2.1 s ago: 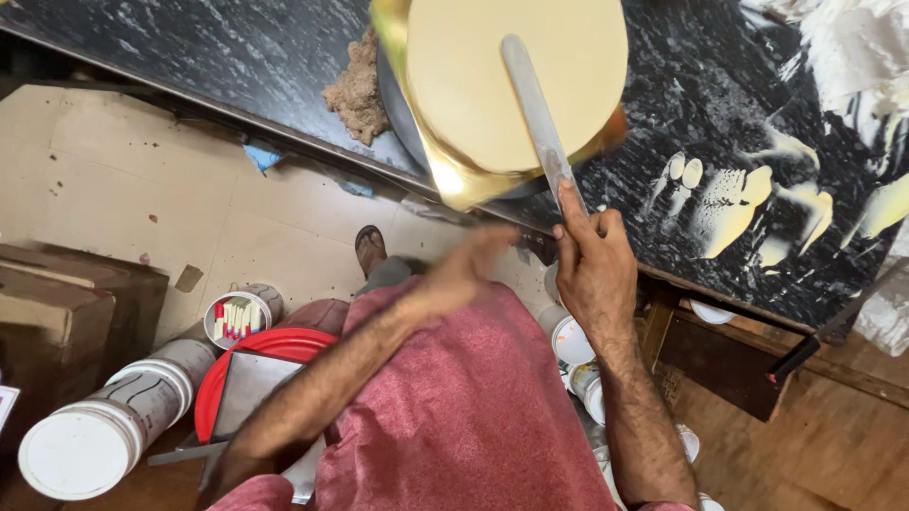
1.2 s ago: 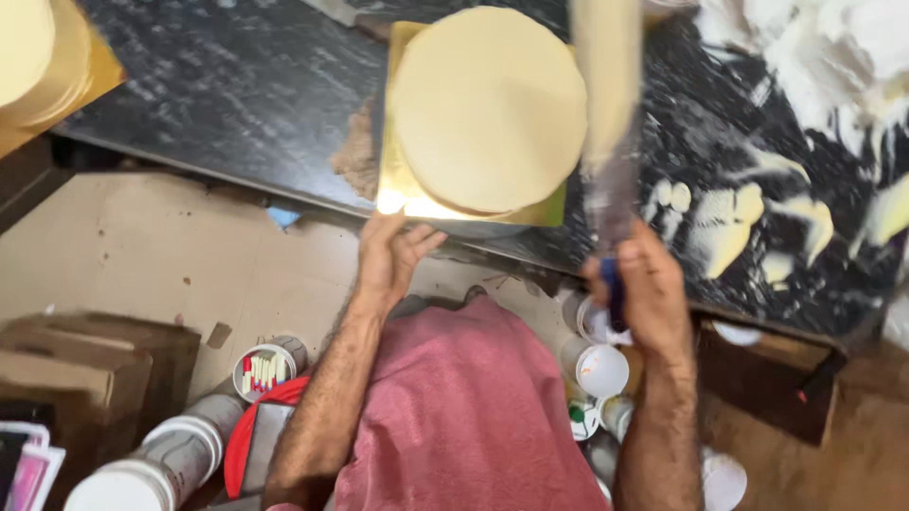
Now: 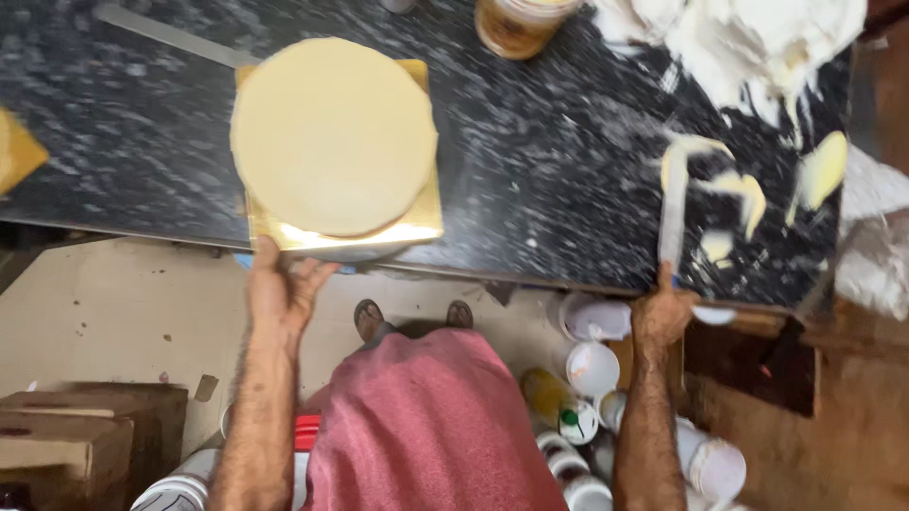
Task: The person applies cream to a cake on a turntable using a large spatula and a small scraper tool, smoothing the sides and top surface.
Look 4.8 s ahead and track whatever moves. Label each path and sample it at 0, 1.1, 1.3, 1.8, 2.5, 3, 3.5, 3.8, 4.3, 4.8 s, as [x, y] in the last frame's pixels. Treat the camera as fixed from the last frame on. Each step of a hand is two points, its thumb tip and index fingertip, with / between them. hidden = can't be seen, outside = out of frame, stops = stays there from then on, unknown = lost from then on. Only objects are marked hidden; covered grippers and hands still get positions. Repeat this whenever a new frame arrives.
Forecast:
round yellow frosted cake on gold board: [335, 139] [382, 205] stops
dark gray round turntable: [348, 255] [379, 287] stops
long spatula with blue handle: [672, 234] [672, 270] stops
frayed brown rag: hidden [283, 246] [315, 323] [313, 322] [323, 360] [306, 445] [340, 464] [351, 492] [358, 451] [398, 368]
small rectangular metal scraper: hidden hidden hidden hidden hidden hidden hidden hidden [485, 283] [420, 378]
white triangular serrated scraper: hidden hidden hidden hidden hidden hidden hidden hidden [420, 307] [433, 282]
left hand: [265, 235]/[291, 221] [316, 269]/[293, 264] [301, 340]/[307, 343] [332, 356]/[324, 336] [341, 376]/[348, 360] [316, 450]/[312, 439] [312, 462]/[343, 426] [322, 475]/[354, 441] [335, 417]/[363, 414] [396, 357]/[395, 332]
right hand: [644, 288]/[661, 262] [515, 225]/[514, 204] [483, 281]/[474, 261] [354, 359]/[339, 317] [370, 409]/[368, 398] [404, 199]/[410, 196] [415, 228]/[420, 226] [419, 230]/[424, 229] [476, 296]/[476, 288] [421, 361]/[418, 349]

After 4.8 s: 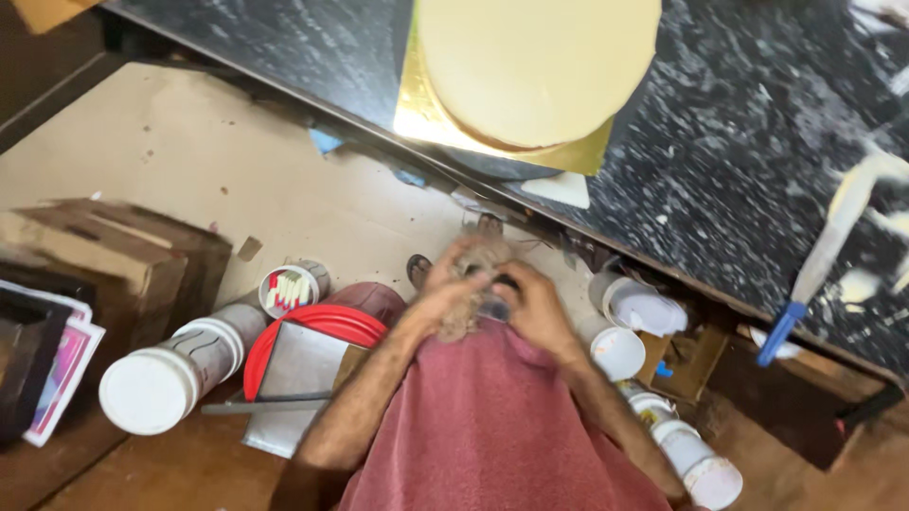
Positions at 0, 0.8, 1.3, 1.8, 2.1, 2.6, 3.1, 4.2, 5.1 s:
round yellow frosted cake on gold board: [531, 60] [531, 60] [531, 60] [540, 65] [538, 72] [540, 86] [547, 66] [526, 69] [530, 68]
dark gray round turntable: [500, 166] [500, 166] [500, 166] [500, 166] [500, 166] [500, 166] [555, 171] [482, 163] [490, 172]
frayed brown rag: [472, 281] [347, 207] [371, 14] [374, 38] stops
small rectangular metal scraper: [496, 299] [512, 281] [594, 236] [579, 207] [580, 209] [583, 210] [651, 206] [649, 154] [647, 152]
left hand: [476, 268]/[479, 243] [293, 177]/[314, 165] [393, 69]/[392, 50] [425, 121]/[424, 95] [425, 121]/[430, 100] [431, 125]/[425, 99] [485, 197]/[485, 168] [437, 190]/[447, 145] [456, 220]/[446, 150]
right hand: [504, 283]/[504, 269] [521, 293]/[524, 300] [602, 237]/[631, 202] [597, 185]/[590, 191] [594, 184]/[584, 191] [597, 187]/[589, 195] [647, 215]/[696, 206] [635, 187]/[639, 170] [636, 191]/[640, 167]

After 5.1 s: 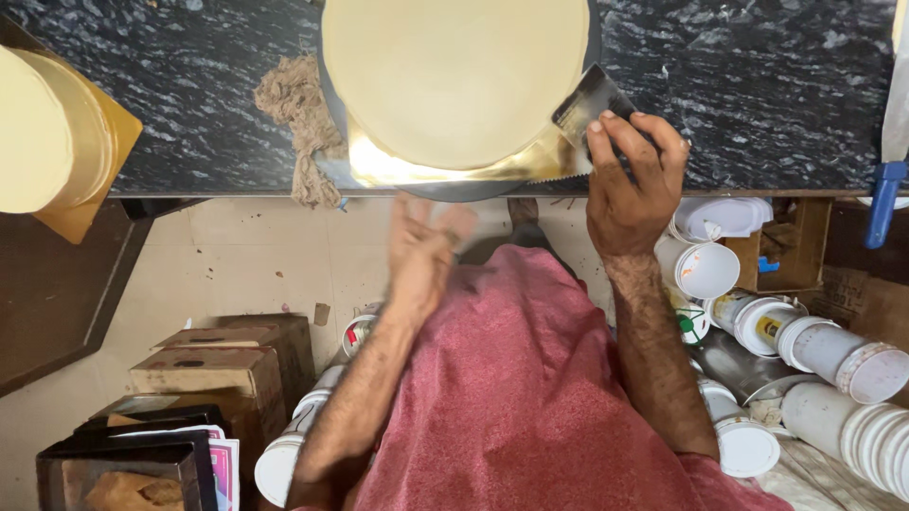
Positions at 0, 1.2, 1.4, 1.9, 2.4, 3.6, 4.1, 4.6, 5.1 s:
dark gray round turntable: [454, 192] [487, 191] [408, 186] [438, 194] [478, 194] [487, 190] [513, 183] [411, 186] [446, 194]
small rectangular metal scraper: [591, 106] [596, 110] [594, 110] [591, 118] [587, 118] [593, 139] [587, 136] [563, 158] [741, 154]
left hand: [447, 246]/[413, 183] [434, 252]/[401, 179] [460, 277]/[464, 208] [456, 275]/[457, 208] [429, 258]/[419, 196] [464, 271]/[465, 204] [450, 262]/[443, 194] [462, 273]/[461, 205] [329, 160]/[363, 141]
right hand: [599, 149]/[588, 126] [599, 150]/[592, 126] [597, 150]/[592, 128] [596, 156]/[589, 131] [594, 159]/[589, 130] [596, 160]/[598, 134] [596, 164]/[594, 140] [585, 182]/[584, 162] [719, 171]/[720, 159]

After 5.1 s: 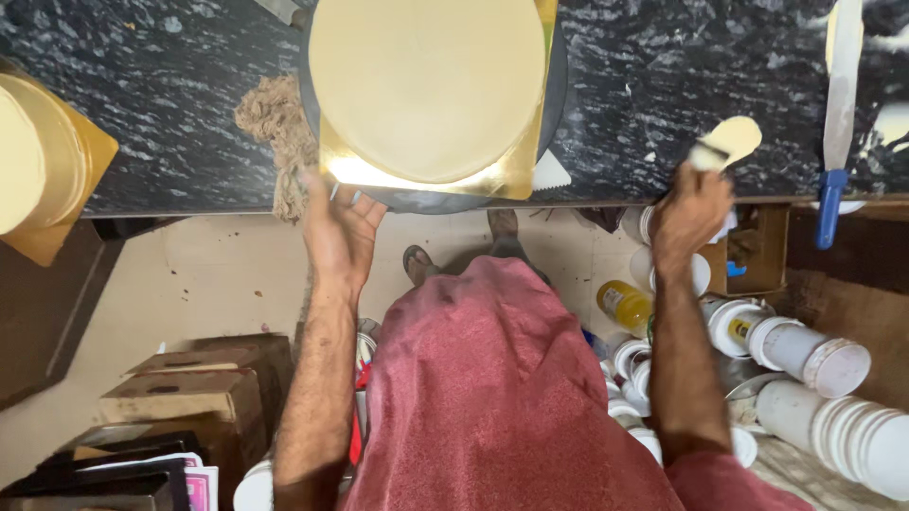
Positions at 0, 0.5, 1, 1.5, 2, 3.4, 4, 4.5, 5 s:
round yellow frosted cake on gold board: [426, 77] [432, 63] [431, 60] [403, 85] [392, 93] [386, 91] [408, 80] [409, 90] [405, 88]
dark gray round turntable: [429, 203] [442, 189] [430, 198] [493, 178] [477, 184] [399, 199] [467, 191] [454, 199] [426, 211]
small rectangular metal scraper: [707, 156] [595, 90] [575, 53] [575, 53] [575, 53] [575, 53] [575, 53] [575, 53] [607, 56]
white triangular serrated scraper: [550, 173] [550, 173] [589, 161] [611, 75] [580, 99] [571, 119] [680, 113] [626, 26] outside
left hand: [312, 173]/[345, 154] [339, 168]/[357, 151] [322, 148]/[343, 139] [296, 95]/[320, 89] [423, 225]/[411, 214] [426, 268]/[404, 206] [375, 220]/[372, 189] [349, 184]/[363, 164] [302, 161]/[321, 152]
right hand: [688, 173]/[689, 161] [574, 112]/[607, 85] [601, 150]/[609, 151] [595, 133]/[606, 123] [551, 155]/[560, 141] [548, 176]/[558, 161] [669, 158]/[672, 142] [632, 84]/[656, 56] [579, 92]/[598, 77]

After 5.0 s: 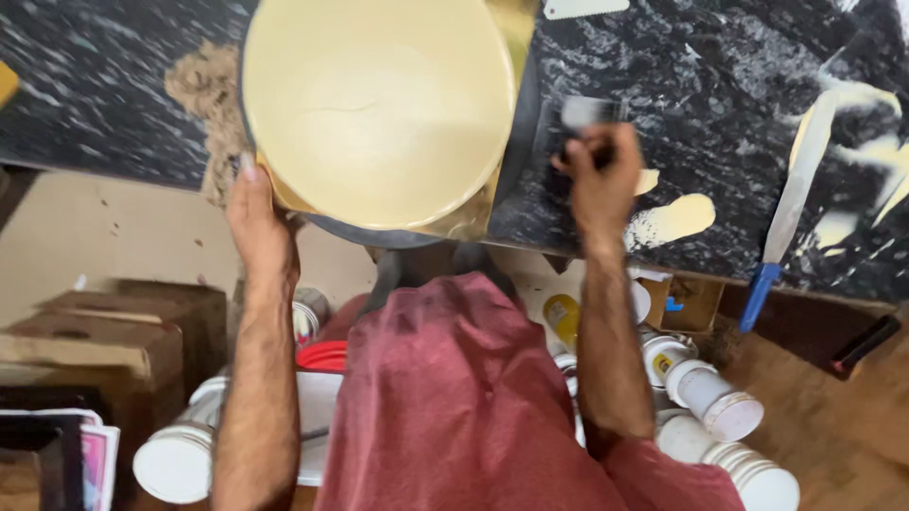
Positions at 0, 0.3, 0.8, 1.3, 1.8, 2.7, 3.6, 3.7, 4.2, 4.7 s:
round yellow frosted cake on gold board: [378, 102] [403, 97] [391, 114] [395, 108] [399, 120] [383, 111] [384, 115] [373, 111] stops
dark gray round turntable: [381, 236] [468, 218] [365, 224] [364, 221] [335, 214] [352, 228] [391, 236] [391, 235] [408, 233] [430, 229]
small rectangular metal scraper: [592, 118] [576, 176] [593, 176] [540, 169] [532, 180] [601, 175] [529, 177] [526, 173] [537, 168] [547, 162]
left hand: [248, 166]/[274, 154] [240, 55]/[276, 65] [360, 263]/[352, 225] [350, 274]/[338, 210] [325, 251]/[295, 183] [349, 285]/[347, 219] [316, 237]/[309, 193] [317, 238]/[311, 193] [330, 251]/[321, 192] [337, 257]/[325, 191]
right hand: [561, 142]/[582, 132] [582, 188]/[609, 163] [586, 189]/[629, 154] [537, 177]/[554, 177] [533, 187]/[549, 187] [614, 187]/[624, 201] [563, 212]/[576, 214] [564, 210]/[576, 211] [561, 201]/[571, 201] [559, 199]/[566, 206]

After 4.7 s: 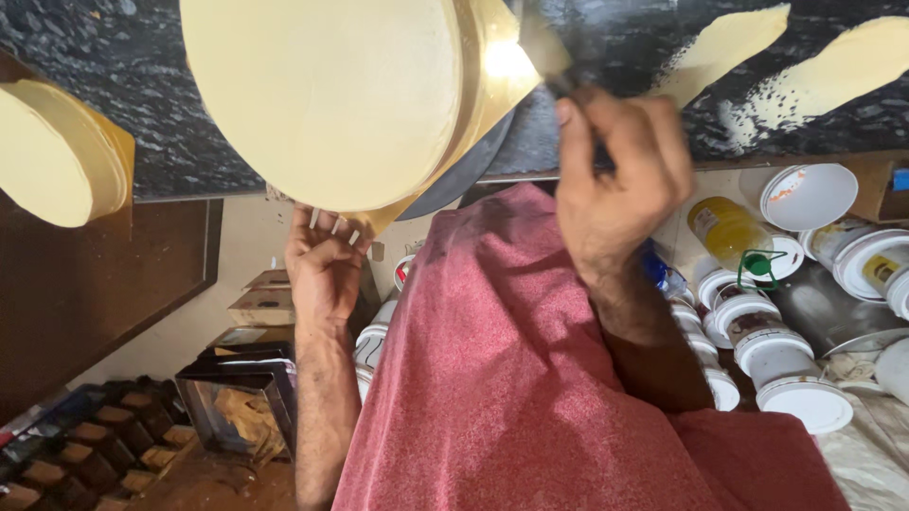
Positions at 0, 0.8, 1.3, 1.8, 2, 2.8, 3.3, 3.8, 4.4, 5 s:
dark gray round turntable: [443, 190] [479, 154] [394, 217] [418, 209] [432, 201] [476, 157] [376, 218] [394, 211] [429, 194] [460, 159]
small rectangular metal scraper: [547, 60] [492, 87] [489, 86] [502, 82] [488, 82] [544, 46] [502, 63] [479, 79] [521, 70] [536, 35]
right hand: [548, 117]/[562, 122] [538, 121]/[547, 116] [539, 113]/[552, 113] [534, 112]/[547, 103] [537, 106]/[550, 99] [538, 102]/[549, 99] [529, 107]/[543, 99] [538, 103]/[549, 96] [523, 113]/[536, 96] [534, 101]/[547, 100]

